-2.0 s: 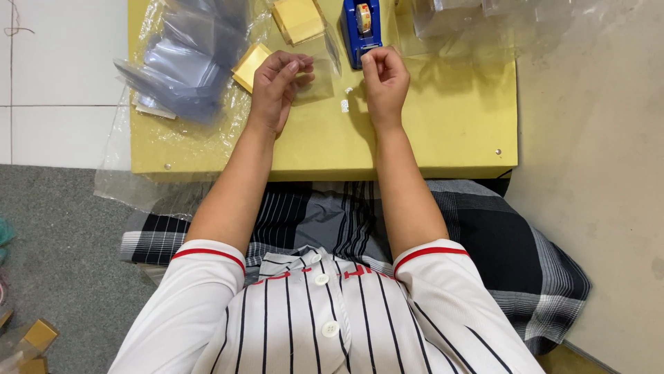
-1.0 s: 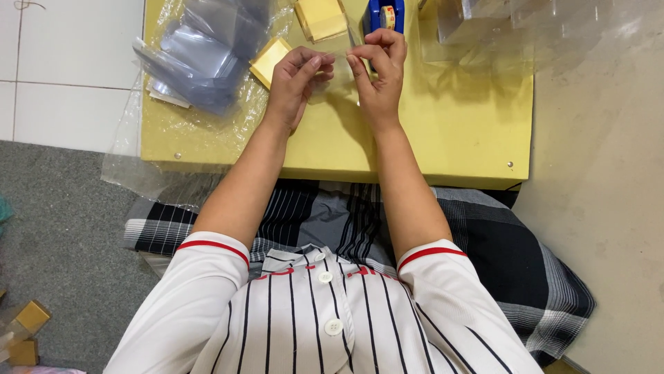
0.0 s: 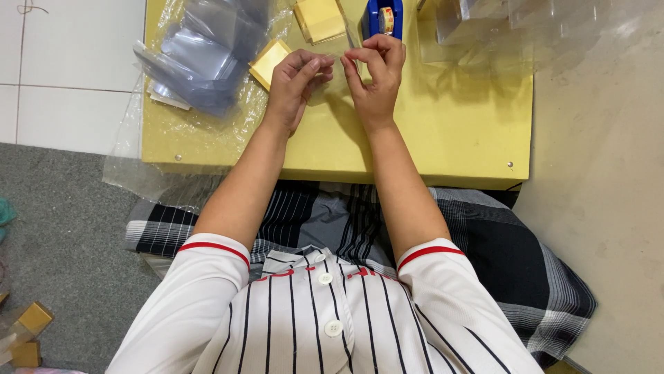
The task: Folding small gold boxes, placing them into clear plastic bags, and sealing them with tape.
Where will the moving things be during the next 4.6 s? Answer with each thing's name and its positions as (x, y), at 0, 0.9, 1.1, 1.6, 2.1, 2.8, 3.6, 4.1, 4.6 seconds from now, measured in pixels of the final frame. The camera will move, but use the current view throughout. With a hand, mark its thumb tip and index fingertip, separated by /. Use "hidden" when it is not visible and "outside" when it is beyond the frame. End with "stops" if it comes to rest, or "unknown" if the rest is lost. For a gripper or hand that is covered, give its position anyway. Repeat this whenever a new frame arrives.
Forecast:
clear plastic box sleeve: (331, 72) (331, 73) (329, 74) (331, 75) (331, 67) (335, 48) (339, 58) stops
left hand: (317, 63)/(322, 60) (320, 66)/(326, 62) (324, 70)/(327, 65) (324, 72)/(328, 67) (297, 57)/(307, 70) (330, 78)/(305, 30) (331, 75)/(313, 52) (335, 81)/(309, 39) (337, 80)/(312, 40)
right hand: (343, 58)/(348, 56) (344, 58)/(341, 50) (346, 63)/(342, 55) (346, 62)/(341, 55) (334, 76)/(362, 28) (347, 72)/(352, 15) (357, 51)/(366, 34) (348, 68)/(367, 18) (352, 66)/(370, 22)

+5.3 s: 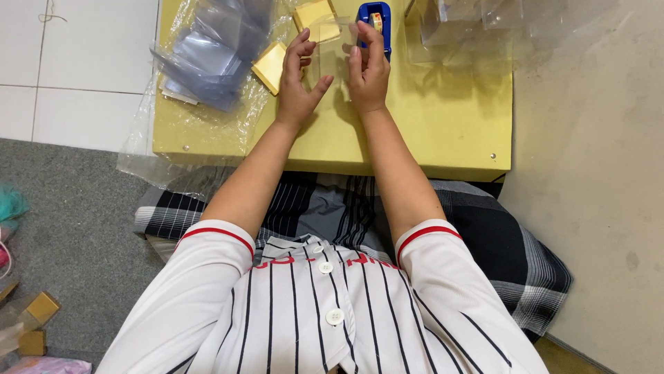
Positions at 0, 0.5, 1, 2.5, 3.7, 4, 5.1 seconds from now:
stack of gold cards: (272, 66) (272, 66) (277, 64) (283, 60) (284, 53) (283, 50) (279, 56)
left hand: (335, 75)/(315, 44) (340, 77)/(319, 42) (295, 85)/(287, 52) (305, 81)/(277, 38) (305, 77)/(282, 39) (302, 77)/(281, 37) (287, 85)/(270, 42)
right hand: (355, 49)/(360, 23) (335, 58)/(341, 32) (309, 60)/(303, 37) (297, 68)/(284, 47) (294, 64)/(285, 46) (293, 63)/(284, 45) (302, 58)/(292, 55)

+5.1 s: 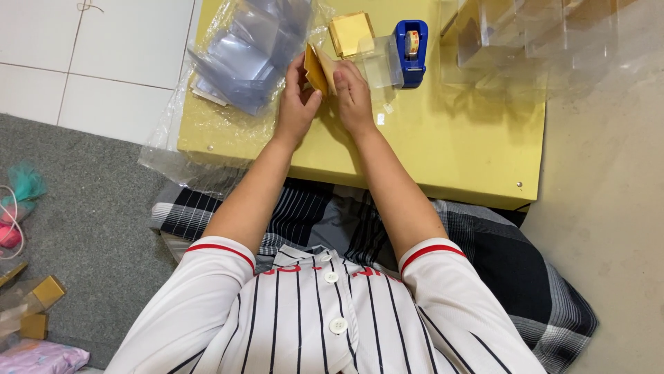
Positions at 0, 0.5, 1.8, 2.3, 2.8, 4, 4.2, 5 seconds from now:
clear plastic box sleeve: (380, 64) (380, 64) (380, 64) (380, 64) (380, 64) (356, 32) (351, 33) (359, 57)
stack of gold cards: (314, 70) (313, 72) (310, 81) (312, 81) (315, 77) (321, 93) stops
gold card with white back: (327, 71) (327, 70) (337, 76) (333, 79) (329, 87) (395, 51) (390, 53) (369, 100)
left hand: (317, 97)/(306, 54) (321, 100)/(304, 49) (310, 95)/(311, 70) (314, 95)/(314, 72) (309, 89)/(300, 54) (357, 79)/(351, 40) (350, 73)/(342, 35) (354, 105)/(360, 90)
right hand: (336, 73)/(325, 68) (327, 85)/(327, 55) (332, 80)/(333, 62) (330, 80)/(326, 60) (317, 88)/(324, 62) (382, 53)/(384, 36) (379, 56)/(377, 43) (387, 107)/(384, 61)

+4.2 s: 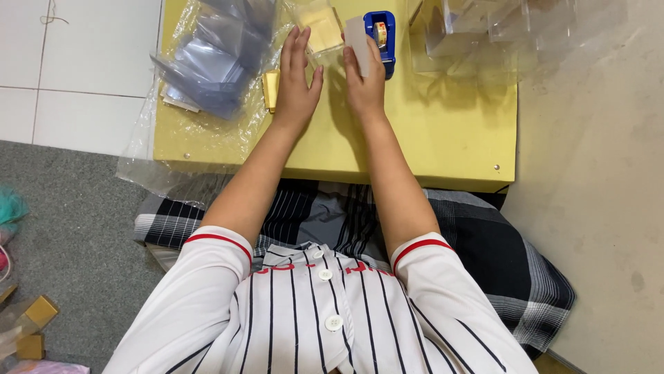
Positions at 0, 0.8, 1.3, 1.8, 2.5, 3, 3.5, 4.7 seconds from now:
clear plastic box sleeve: (314, 27) (321, 44) stops
gold card with white back: (357, 45) (341, 94) (343, 99) (340, 94) (343, 89) stops
left hand: (321, 69)/(308, 29) (326, 100)/(331, 85) (331, 103)/(333, 91) (340, 114)/(336, 112) (343, 100)/(342, 97) (350, 283)/(406, 288) outside (377, 354)/(413, 323)
right hand: (346, 48)/(344, 36) (360, 99)/(353, 53) (355, 121)/(357, 111) (345, 112)/(351, 109) (352, 102)/(351, 97) stops

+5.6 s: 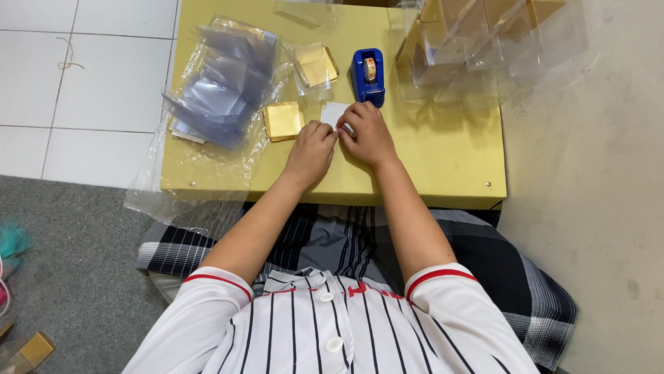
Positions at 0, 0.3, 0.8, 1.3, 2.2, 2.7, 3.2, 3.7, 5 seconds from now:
right hand: (341, 130)/(341, 126) (346, 131)/(341, 127) (355, 133)/(341, 123) (360, 132)/(344, 118) (353, 134)/(345, 129) (343, 133)/(345, 133) (343, 133)/(347, 132) (343, 134)/(348, 134) (348, 131)/(350, 133)

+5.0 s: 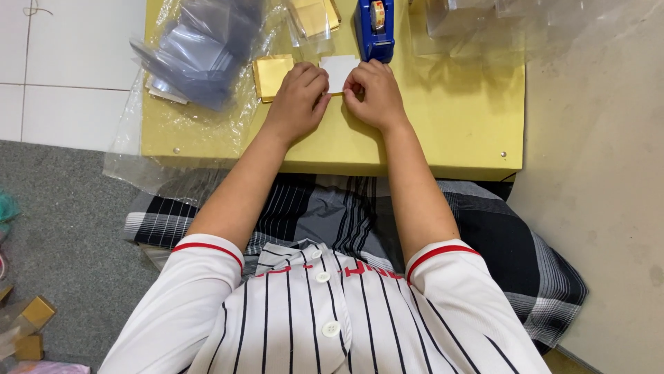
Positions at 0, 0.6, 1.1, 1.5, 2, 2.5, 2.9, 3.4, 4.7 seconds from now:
left hand: (327, 94)/(326, 90) (333, 98)/(335, 90) (326, 99)/(331, 96) (337, 105)/(323, 100) (336, 101)/(330, 99) (326, 98)/(326, 95) (329, 104)/(324, 91) (322, 88)/(323, 81) (328, 92)/(326, 90)
right hand: (349, 91)/(351, 93) (350, 92)/(349, 91) (360, 89)/(354, 89) (369, 87)/(356, 77) (365, 84)/(349, 79) (356, 85)/(345, 83) (353, 84)/(345, 83) (351, 84)/(349, 82) (344, 89)/(347, 86)

